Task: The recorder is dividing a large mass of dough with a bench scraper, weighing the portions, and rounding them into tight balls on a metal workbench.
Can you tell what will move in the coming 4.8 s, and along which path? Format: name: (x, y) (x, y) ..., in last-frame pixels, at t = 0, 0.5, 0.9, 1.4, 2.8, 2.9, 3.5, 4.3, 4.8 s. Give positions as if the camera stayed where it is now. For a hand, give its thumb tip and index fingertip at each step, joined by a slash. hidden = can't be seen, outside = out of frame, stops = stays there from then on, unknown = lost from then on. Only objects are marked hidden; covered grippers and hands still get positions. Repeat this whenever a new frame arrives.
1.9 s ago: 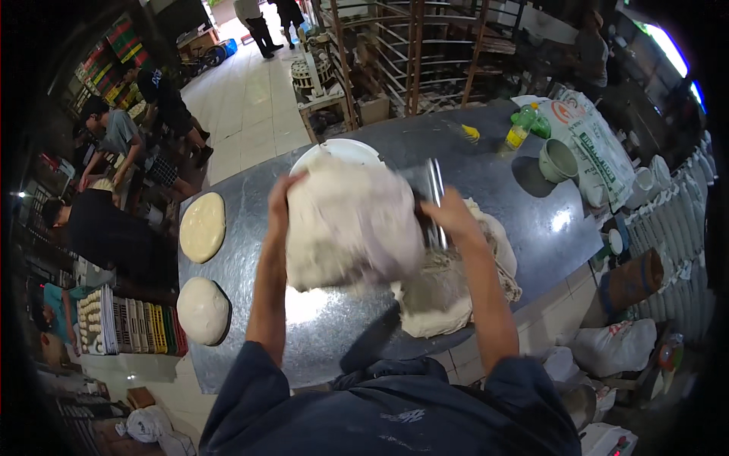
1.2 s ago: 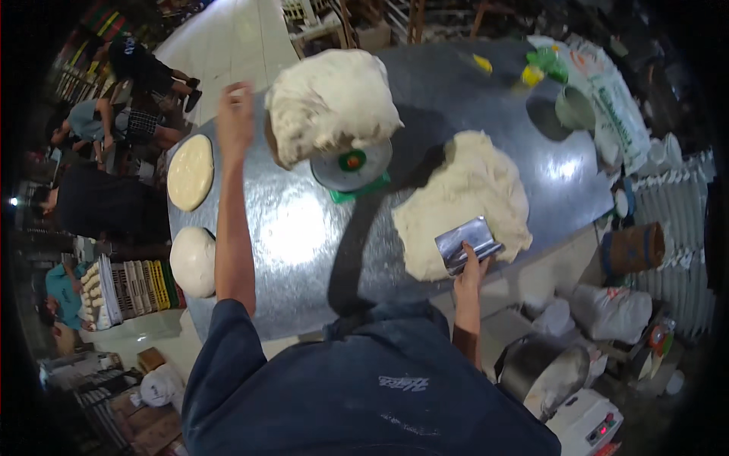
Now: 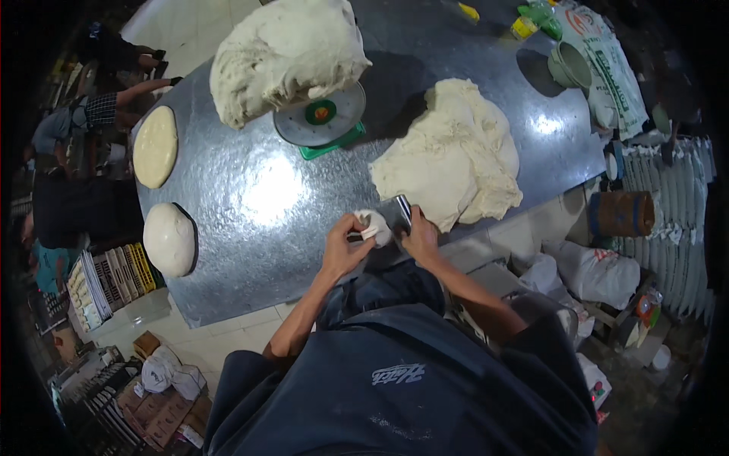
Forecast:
metal bench scraper: (396, 213) (426, 222) (471, 231) (399, 198) (466, 197) (467, 198) (389, 187) (427, 177) (427, 177)
large dough portion: (289, 57) (289, 57) (289, 57) (289, 57) (289, 57) (289, 57) (289, 57) (288, 52) (249, 105)
small dough piece: (372, 226) (273, 23) (273, 23) hidden hidden hidden hidden hidden hidden
left hand: (370, 239)/(361, 231) (222, 27)/(226, 8) (327, 210)/(319, 196) (386, 220)/(380, 218) (387, 187)/(375, 167) (388, 189)/(377, 169) (377, 203)/(372, 200) (288, 44)/(268, 14) (257, 121)/(232, 115)
right hand: (401, 230)/(414, 208) (415, 229)/(438, 216) (464, 228)/(484, 222) (407, 214)/(412, 201) (459, 207)/(474, 192) (460, 206)/(475, 190) (399, 201)/(409, 183) (388, 36)/(404, 35) (165, 141)/(178, 94)

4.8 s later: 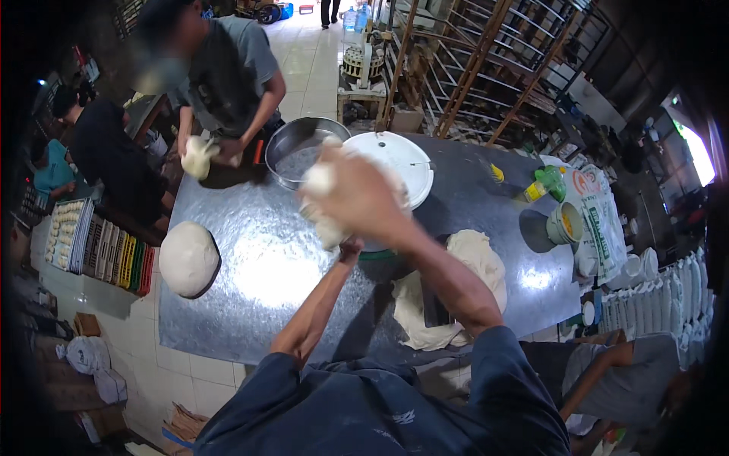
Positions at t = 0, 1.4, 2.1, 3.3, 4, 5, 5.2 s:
large dough portion: (342, 196) (287, 310) (290, 310) (272, 290) (270, 270) (276, 296) (268, 285)
left hand: (344, 211)/(324, 195) (255, 318)/(242, 320) (256, 273)/(269, 280) (235, 286)/(226, 280) (262, 256)/(266, 242) (224, 307)/(240, 303) (217, 272)/(241, 266)
right hand: (311, 188)/(330, 162) (260, 317)/(276, 281) (259, 279)/(275, 273) (291, 274)/(321, 264) (254, 271)/(269, 244) (301, 255)/(301, 264) (284, 244)/(279, 258)

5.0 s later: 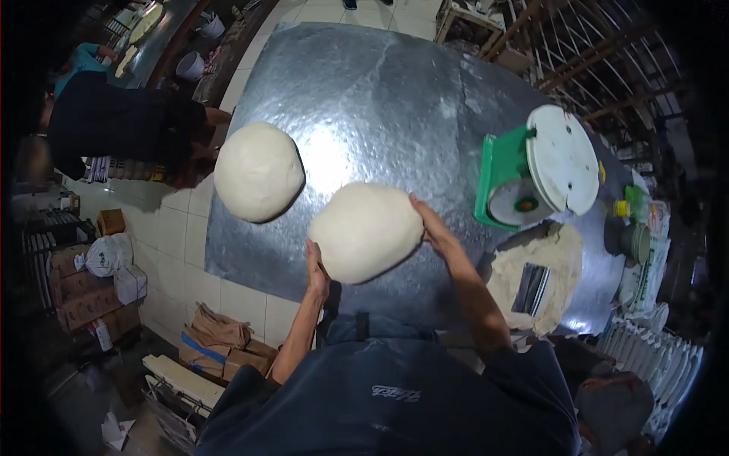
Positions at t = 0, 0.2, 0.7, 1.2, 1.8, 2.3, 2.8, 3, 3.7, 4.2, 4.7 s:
metal bench scraper: (531, 290) (531, 290) (531, 290) (536, 281) (557, 299) (535, 238) (549, 275) (547, 310) (525, 300) (495, 282) (590, 199)
large dough portion: (364, 231) (364, 223) (299, 75) stops
large dough portion: hidden hidden hidden hidden hidden hidden (515, 304) (533, 302) (467, 300) (482, 298) (574, 161)
ragged bulk dough mass: (535, 279) (535, 279) (535, 279) (535, 279) (535, 279) (545, 279) (553, 274) stops
left hand: (305, 244)/(320, 234) (306, 203)/(336, 196) (250, 90)/(237, 94) (318, 99)/(316, 88) (535, 279)/(541, 250) (518, 300)/(511, 287) (477, 308)/(467, 287) (515, 293)/(520, 256) (440, 291)/(429, 272) (481, 271)/(474, 265) (566, 94)/(557, 93)
right hand: (416, 199)/(405, 202) (403, 184)/(384, 192) (381, 95)/(406, 90) (525, 278)/(533, 282) (560, 302)/(564, 299) (543, 249)/(546, 240) (551, 277)/(559, 272) (553, 310)/(564, 307) (526, 302)/(537, 295) (496, 290)/(496, 283) (592, 192)/(594, 188)

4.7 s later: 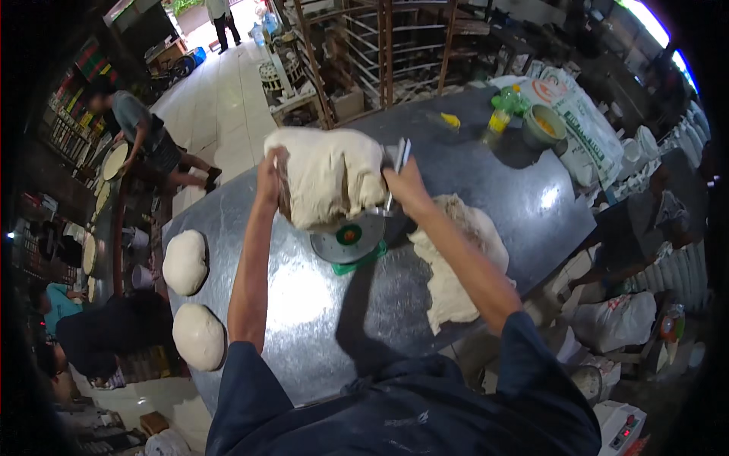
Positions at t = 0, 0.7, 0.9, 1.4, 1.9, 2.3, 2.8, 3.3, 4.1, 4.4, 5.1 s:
metal bench scraper: (394, 173) (502, 321) (480, 289) (449, 274) (465, 306) (496, 337) (503, 315) (437, 250) (445, 319) (457, 322) (473, 255)
strip of dough: hidden hidden hidden (429, 327) (419, 279) (335, 163) hidden hidden hidden hidden hidden
small dough piece: hidden hidden hidden hidden hidden hidden hidden (422, 268) (333, 146) (332, 152) hidden
left hand: (271, 147)/(284, 145) (394, 293)/(380, 279) (458, 305)/(450, 287) (422, 341)/(410, 339) (424, 294)/(414, 271) (254, 143)/(260, 135) (404, 282)/(391, 271) (432, 281)/(420, 275) (293, 138)/(297, 130) (281, 277)/(279, 279) (331, 259)/(325, 255)
right hand: (382, 169)/(392, 160) (497, 322)/(510, 311) (485, 302)/(491, 287) (457, 290)/(459, 271) (459, 311)/(475, 297) (495, 332)/(513, 328) (503, 312)/(518, 307) (451, 262)/(453, 248) (439, 320)/(454, 306) (453, 323)/(467, 307) (468, 255)/(488, 238)

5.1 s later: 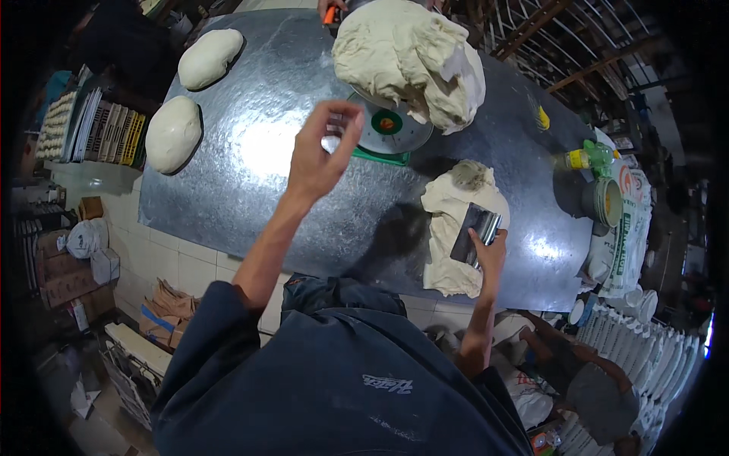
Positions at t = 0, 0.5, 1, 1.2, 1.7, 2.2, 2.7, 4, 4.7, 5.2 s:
metal bench scraper: (475, 235) (451, 224) (406, 224) (451, 203) (447, 212) stops
large dough portion: (408, 63) (408, 63) (408, 63) (408, 63) (402, 59) (219, 153) (220, 191) (267, 205) (229, 159) (208, 138)
small dough piece: hidden (432, 202) (420, 191) (454, 55) hidden hidden hidden hidden hidden hidden
left hand: (364, 126)/(359, 118) (437, 212)/(425, 201) (417, 201)/(414, 189) (436, 92)/(439, 62) (400, 84)/(376, 44) (222, 155)/(249, 144) (183, 222)/(175, 220) (265, 247)/(270, 231) (223, 154)/(212, 132) (213, 123)/(227, 110)
right hand: (472, 231)/(498, 234) (457, 229)/(471, 221) (402, 223)/(417, 210) (462, 189)/(485, 189) (423, 20)/(445, 42) (170, 50)/(180, 65) (240, 177)/(251, 150) (279, 248)/(294, 223) (237, 158)/(272, 140) (201, 136)/(225, 114)

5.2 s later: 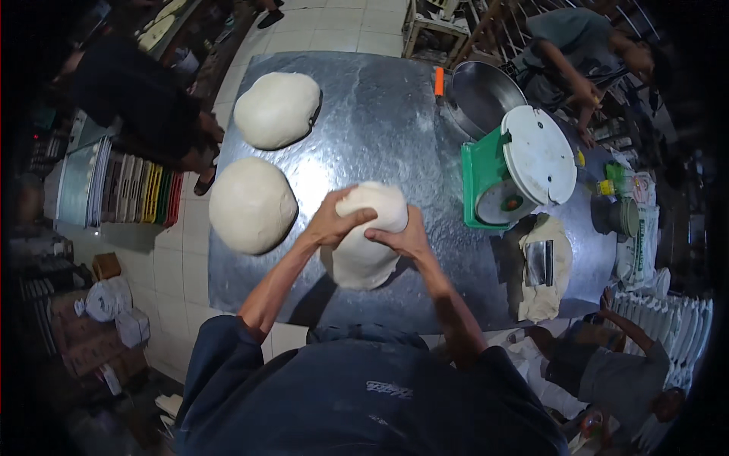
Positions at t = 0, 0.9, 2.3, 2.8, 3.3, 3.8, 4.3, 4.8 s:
metal bench scraper: (539, 262) (539, 262) (541, 257) (571, 288) (562, 250) (554, 291) (540, 249) (492, 275)
large dough portion: (367, 234) (350, 270) (363, 171) (375, 175) stops
large dough portion: hidden hidden hidden hidden hidden (538, 280) (495, 280) (470, 287)
ragged bulk dough mass: (542, 268) (542, 268) (542, 268) (542, 268) (533, 263) (531, 287) stops
left hand: (373, 216)/(371, 194) (295, 315)/(301, 307) (354, 180)/(343, 166) (555, 242)/(551, 222) (542, 248)/(530, 233) (537, 277)/(534, 247) (491, 268)/(471, 269) (444, 284)/(443, 282)
right hand: (365, 234)/(373, 200) (422, 261)/(422, 253) (539, 266)/(549, 271) (573, 287)/(576, 292) (563, 257)/(571, 257) (562, 294)/(569, 295) (539, 254)/(548, 256) (494, 290)/(504, 277)

